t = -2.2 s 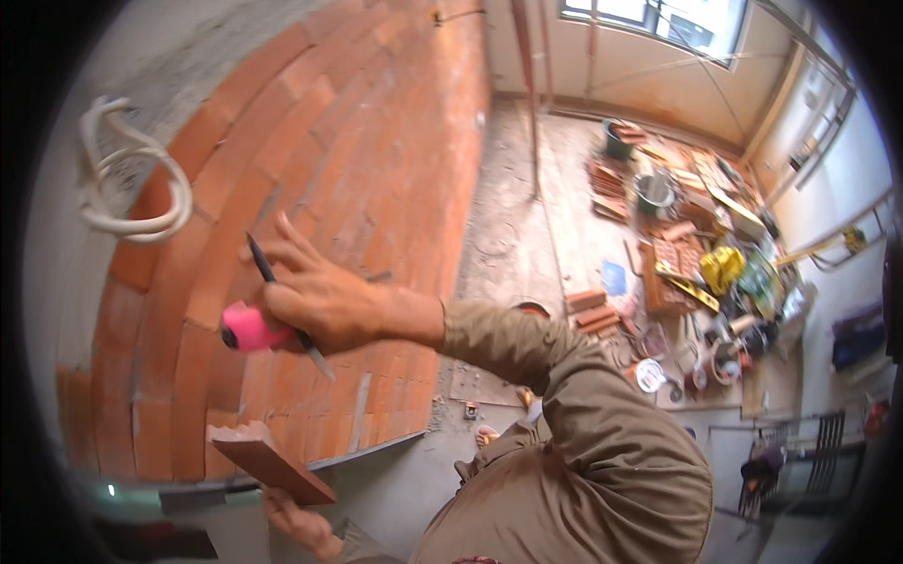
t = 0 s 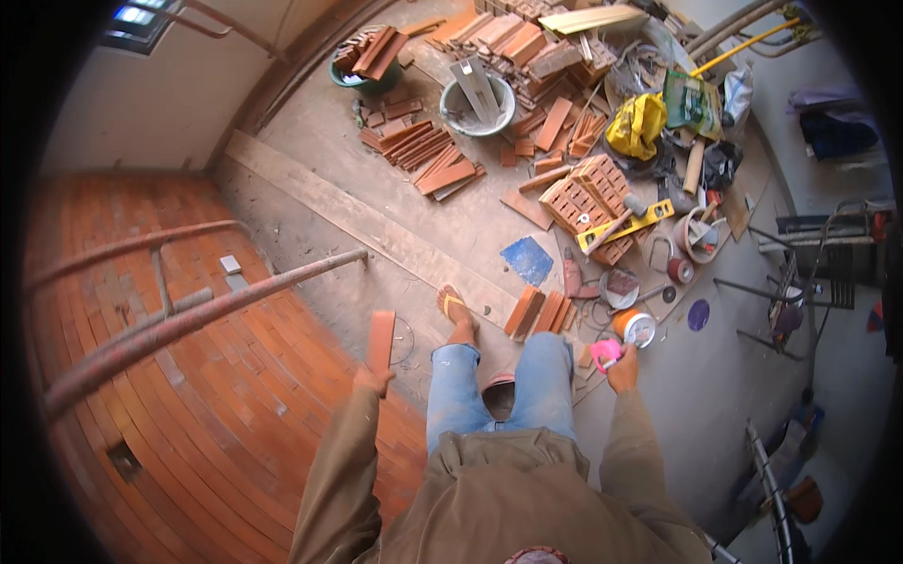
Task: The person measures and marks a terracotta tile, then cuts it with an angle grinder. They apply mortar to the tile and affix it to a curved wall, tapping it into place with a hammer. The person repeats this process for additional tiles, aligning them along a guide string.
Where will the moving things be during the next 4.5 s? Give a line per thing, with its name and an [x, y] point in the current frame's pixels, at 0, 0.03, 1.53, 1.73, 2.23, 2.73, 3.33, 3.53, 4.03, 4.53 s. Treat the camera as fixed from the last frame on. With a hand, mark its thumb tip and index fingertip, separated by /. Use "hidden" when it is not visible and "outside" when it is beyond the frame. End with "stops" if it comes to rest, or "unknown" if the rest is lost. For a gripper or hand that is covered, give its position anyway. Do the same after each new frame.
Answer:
terracotta tile: [381, 345] [376, 332] [458, 179] [451, 177] [445, 173] [459, 169] stops
pink tape measure: [607, 352] [599, 348] [509, 295] stops
black and white marker: hidden hidden [537, 277] [546, 275] [520, 228] [469, 199] stops
blue plastic sheet: [528, 261] [528, 261] [528, 261] [523, 261] [491, 215] [436, 190] [435, 180] stops
left hand: [394, 373]/[375, 368] [385, 363]/[364, 357] [433, 198]/[437, 175] [434, 195]/[434, 173] [433, 188]/[427, 167] [420, 168]/[418, 165] [431, 159]/[422, 152] [435, 164]/[421, 148] [450, 185]/[448, 165] [452, 185]/[449, 166]
right hand: [603, 357]/[619, 352] [595, 352]/[612, 347] [531, 279]/[542, 267] [533, 278]/[548, 270] [518, 215]/[525, 219] [458, 190]/[467, 193] stops

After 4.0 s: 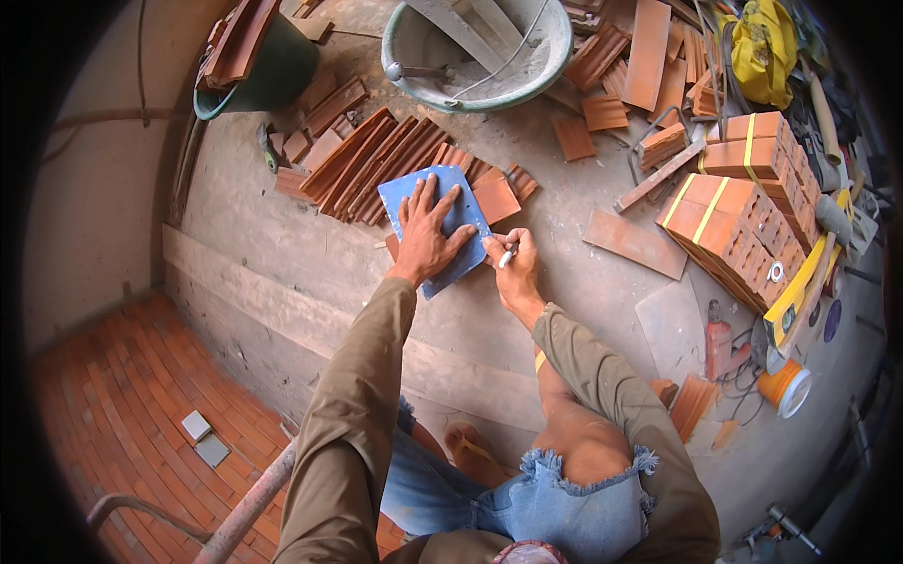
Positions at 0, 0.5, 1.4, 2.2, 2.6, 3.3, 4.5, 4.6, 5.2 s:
terracotta tile: [492, 200] [492, 200] [492, 200] [492, 200] [492, 200] [492, 200] [492, 200] [492, 200] [458, 220]
pink tape measure: [620, 398] [620, 398] [620, 398] [620, 398] [620, 398] hidden [631, 375] [631, 365] [628, 351]
black and white marker: [509, 254] [514, 254] [548, 262] [517, 218] [512, 218] [596, 268] [637, 378] [637, 371] [628, 362]
blue plastic sheet: [436, 227] [439, 227] hidden hidden hidden [435, 228] [572, 258] [588, 255] [592, 255]
right hand: [487, 238]/[503, 237] [490, 238]/[508, 237] [535, 233]/[534, 233] [496, 207]/[498, 197] [492, 208]/[492, 198] [579, 264]/[582, 257] [616, 383]/[646, 367] [616, 370]/[646, 358] [615, 358]/[645, 342]

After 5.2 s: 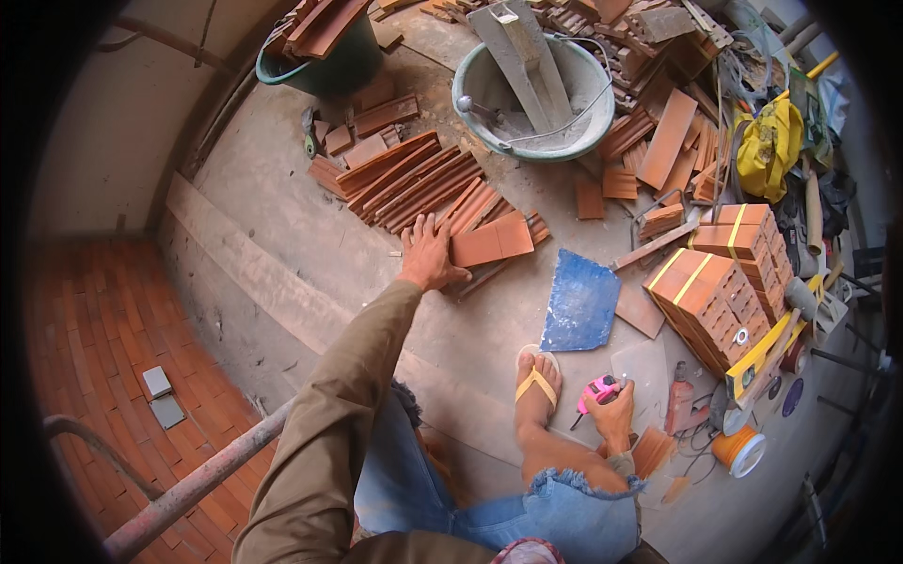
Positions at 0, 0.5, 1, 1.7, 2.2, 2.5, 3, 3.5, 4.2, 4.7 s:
terracotta tile: [477, 245] [440, 272] [217, 384] [160, 261] [149, 114] outside outside hidden hidden outside
pink tape measure: [600, 392] [621, 430] [633, 508] [677, 330] outside outside outside outside stops
black and white marker: [598, 402] hidden hidden hidden outside outside outside stops
left hand: [467, 273]/[449, 227] [425, 315]/[402, 293] [266, 437]/[238, 427] [194, 338]/[187, 340] [151, 182]/[141, 197] [199, 33]/[177, 50] outside unknown
right hand: [587, 396]/[615, 386] [604, 433]/[631, 423] [622, 513]/[658, 483] [649, 315]/[724, 271] outside outside outside unknown

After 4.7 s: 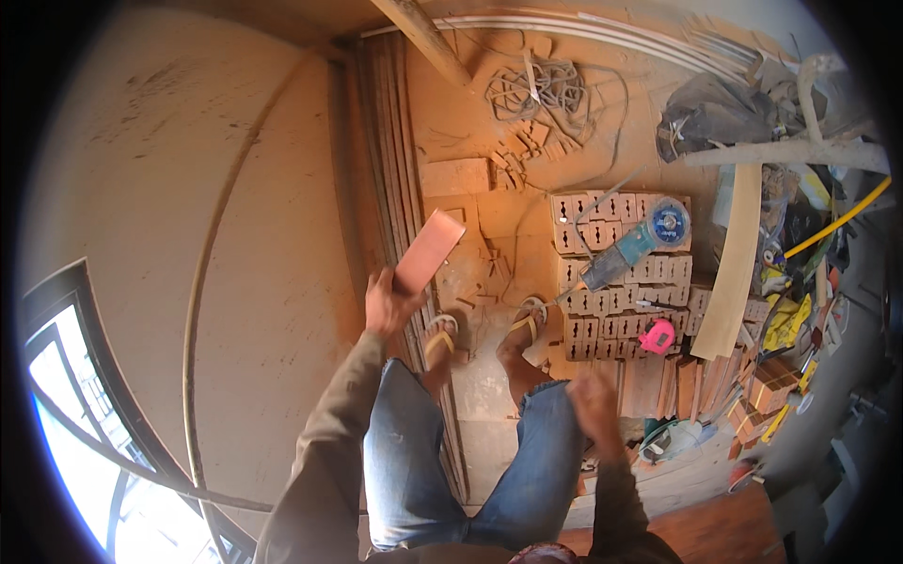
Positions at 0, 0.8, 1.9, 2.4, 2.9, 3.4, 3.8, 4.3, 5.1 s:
terracotta tile: [426, 255] [482, 168] [485, 152] stops
teal angle grinder: [634, 247] [638, 250] [483, 169] [454, 150] [458, 161] [445, 157] [458, 172] [528, 163] [530, 167]
left hand: [423, 296]/[398, 278] [463, 188]/[458, 160] [472, 225]/[491, 209] [457, 215]/[458, 201] [454, 223]/[456, 212] [444, 219]/[446, 210] [459, 231]/[453, 223] [408, 408]/[434, 406] [357, 420]/[373, 405]
right hand: [570, 389]/[577, 376] [639, 271]/[661, 267] [485, 173]/[478, 162] [483, 145]/[445, 143] [488, 156]/[449, 153] [474, 149]/[438, 153] [441, 171]/[449, 170] [514, 160]/[519, 161] [518, 169]/[524, 171]

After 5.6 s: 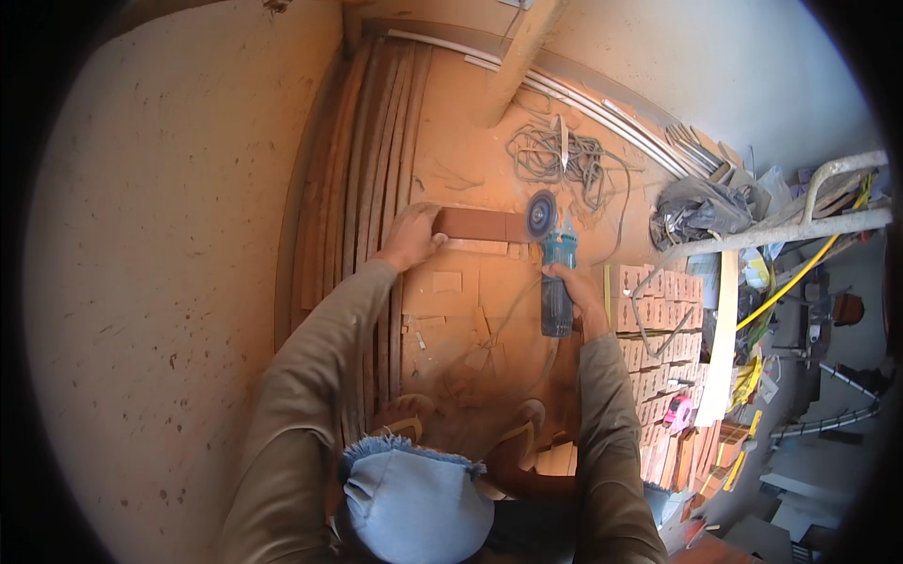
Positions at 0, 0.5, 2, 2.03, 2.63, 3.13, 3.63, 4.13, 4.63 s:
teal angle grinder: [557, 268] [559, 275] [552, 290] [552, 290] [549, 273] [551, 253] [550, 275] [551, 284] [551, 259]
left hand: [443, 237]/[438, 208] [455, 239]/[452, 208] [453, 238]/[455, 212] stops
right hand: [547, 268]/[546, 268] [545, 278]/[551, 273] [540, 290]/[546, 286] [540, 290]/[546, 287] [538, 274]/[543, 271] [538, 255]/[542, 255] [539, 278]/[545, 275] [538, 288]/[545, 287] [539, 262]/[543, 260]

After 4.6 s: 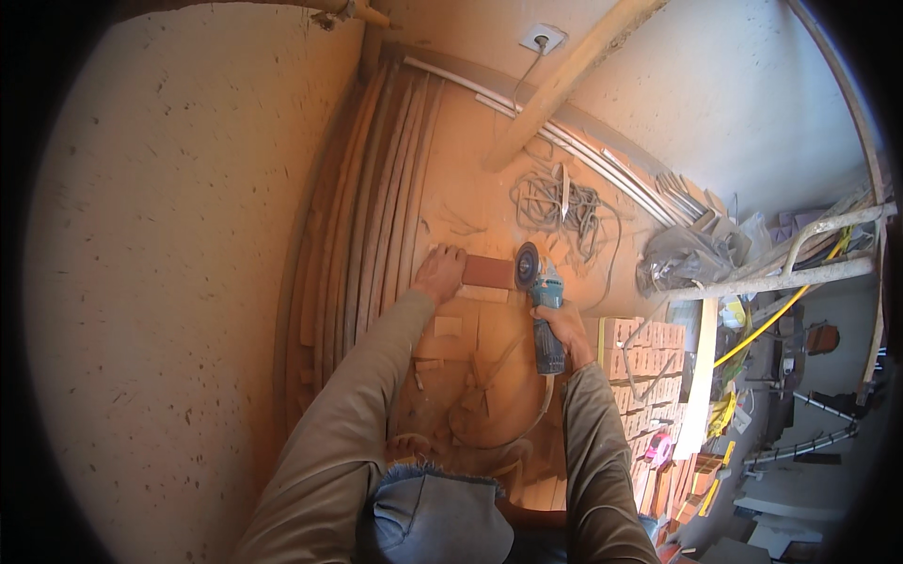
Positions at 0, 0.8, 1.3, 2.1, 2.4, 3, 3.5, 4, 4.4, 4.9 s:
teal angle grinder: [547, 307] [549, 307] [546, 331] [548, 300] [543, 297] [545, 325] [539, 335] [537, 354] [536, 353] [538, 343]
right hand: [536, 310]/[539, 307] [535, 311]/[537, 309] [535, 334]/[539, 331] [536, 306]/[538, 304] [532, 301]/[534, 301] [534, 329]/[537, 325] [529, 341]/[533, 337] [527, 359]/[531, 355] [529, 360]/[532, 355] [528, 349]/[531, 344]

